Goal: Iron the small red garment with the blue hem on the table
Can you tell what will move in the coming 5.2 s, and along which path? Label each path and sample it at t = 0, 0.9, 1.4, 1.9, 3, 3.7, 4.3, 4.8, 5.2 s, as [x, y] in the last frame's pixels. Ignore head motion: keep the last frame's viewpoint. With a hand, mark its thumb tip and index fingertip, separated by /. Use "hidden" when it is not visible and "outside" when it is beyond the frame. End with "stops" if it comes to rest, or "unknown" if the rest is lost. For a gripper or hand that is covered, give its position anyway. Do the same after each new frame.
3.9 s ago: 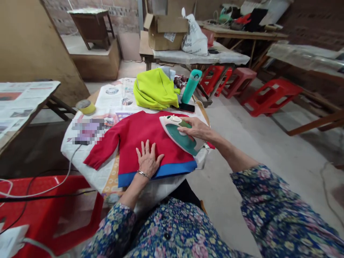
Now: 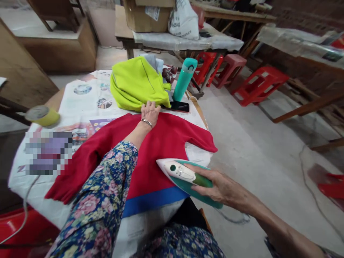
white and green steam iron: [189, 180] [167, 172] [140, 144] hidden [205, 154] [145, 162] [152, 222] [167, 196] [166, 186]
small red sweatshirt with blue hem: [150, 156] [142, 160] stops
left hand: [154, 112]/[158, 112] [139, 177]/[131, 162] [138, 185]/[128, 175] [140, 184]/[128, 173] [136, 185]/[126, 177] [171, 208]/[178, 190] outside [130, 130]/[132, 125] [128, 115]/[125, 114]
right hand: [192, 187]/[179, 168] [165, 178]/[158, 147] [131, 141]/[125, 132] unknown

